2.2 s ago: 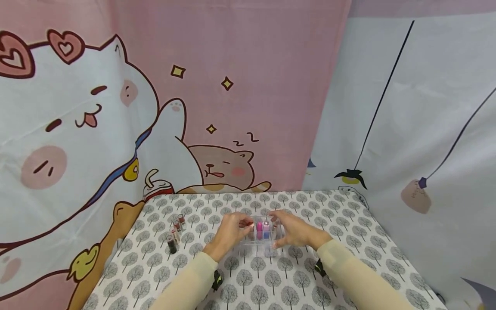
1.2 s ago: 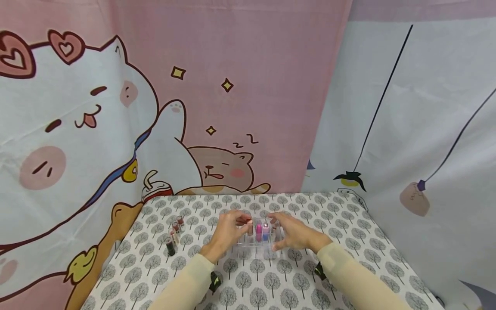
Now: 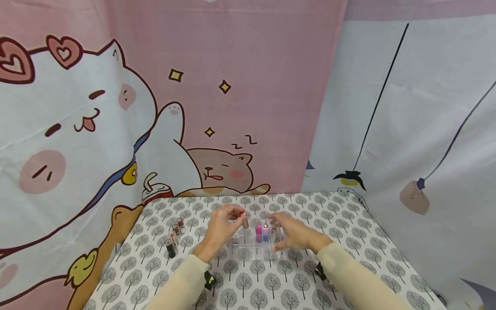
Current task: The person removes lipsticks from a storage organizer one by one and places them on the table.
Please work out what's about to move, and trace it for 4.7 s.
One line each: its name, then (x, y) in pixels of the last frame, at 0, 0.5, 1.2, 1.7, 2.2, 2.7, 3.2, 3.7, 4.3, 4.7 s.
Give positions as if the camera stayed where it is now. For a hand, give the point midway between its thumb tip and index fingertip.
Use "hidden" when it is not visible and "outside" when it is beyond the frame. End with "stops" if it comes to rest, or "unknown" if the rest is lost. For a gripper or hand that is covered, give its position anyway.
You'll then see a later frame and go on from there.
tan lipstick: (245, 221) (240, 217) (222, 213) (210, 219) hidden hidden hidden hidden hidden hidden
left hand: (250, 215) (244, 210) (226, 206) (215, 210) (211, 215) (209, 218) (210, 217) (214, 213) (229, 215) (243, 219)

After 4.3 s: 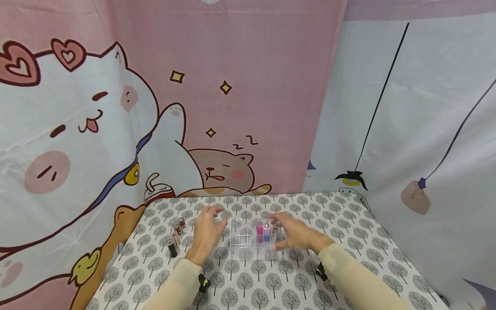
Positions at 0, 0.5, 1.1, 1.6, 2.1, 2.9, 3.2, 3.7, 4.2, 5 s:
bright pink lipstick: (260, 233) (260, 233) (260, 233) (260, 233) (260, 232) (260, 233) (260, 232) (260, 229) (256, 222) (231, 216)
left hand: (230, 214) (244, 218) (262, 225) (267, 228) (267, 229) (267, 230) (267, 230) (266, 227) (263, 219) (238, 214)

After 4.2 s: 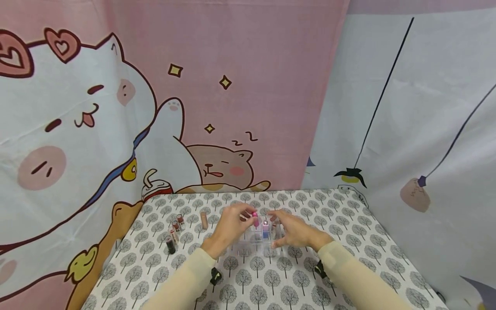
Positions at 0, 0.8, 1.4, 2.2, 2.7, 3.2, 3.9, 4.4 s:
bright pink lipstick: (256, 220) (230, 214) (210, 213) (201, 223) (201, 226) stops
left hand: (262, 216) (237, 211) (216, 210) (207, 221) (207, 223) stops

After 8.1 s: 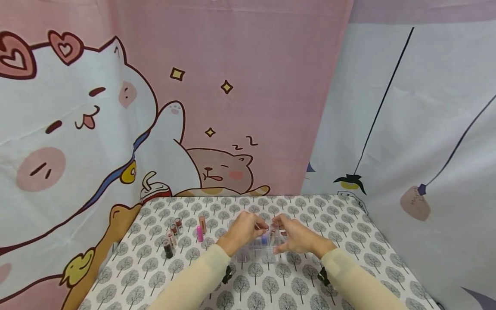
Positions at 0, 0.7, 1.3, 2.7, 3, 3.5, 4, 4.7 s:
pink and blue gradient lipstick: (264, 236) (264, 236) (264, 237) (264, 228) (260, 224) (253, 222) (242, 220) (227, 222)
left hand: (272, 231) (272, 232) (272, 232) (270, 221) (266, 220) (259, 218) (247, 215) (231, 217)

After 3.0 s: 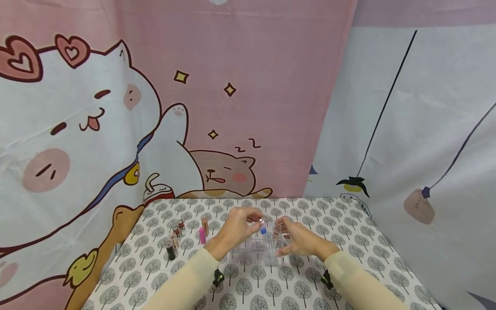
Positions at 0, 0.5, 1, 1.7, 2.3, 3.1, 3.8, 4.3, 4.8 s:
pink and blue gradient lipstick: (263, 226) (256, 224) (245, 222) (230, 224) (220, 229) (203, 236) (201, 242) stops
left hand: (269, 222) (262, 219) (250, 217) (234, 219) (223, 224) (209, 232) (206, 239) stops

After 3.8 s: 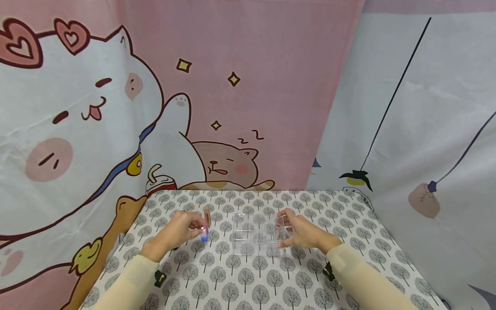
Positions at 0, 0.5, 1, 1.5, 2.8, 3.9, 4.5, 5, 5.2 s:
left hand: (209, 231) (208, 232) (207, 231) (209, 229) (248, 221) (275, 224) (282, 225) stops

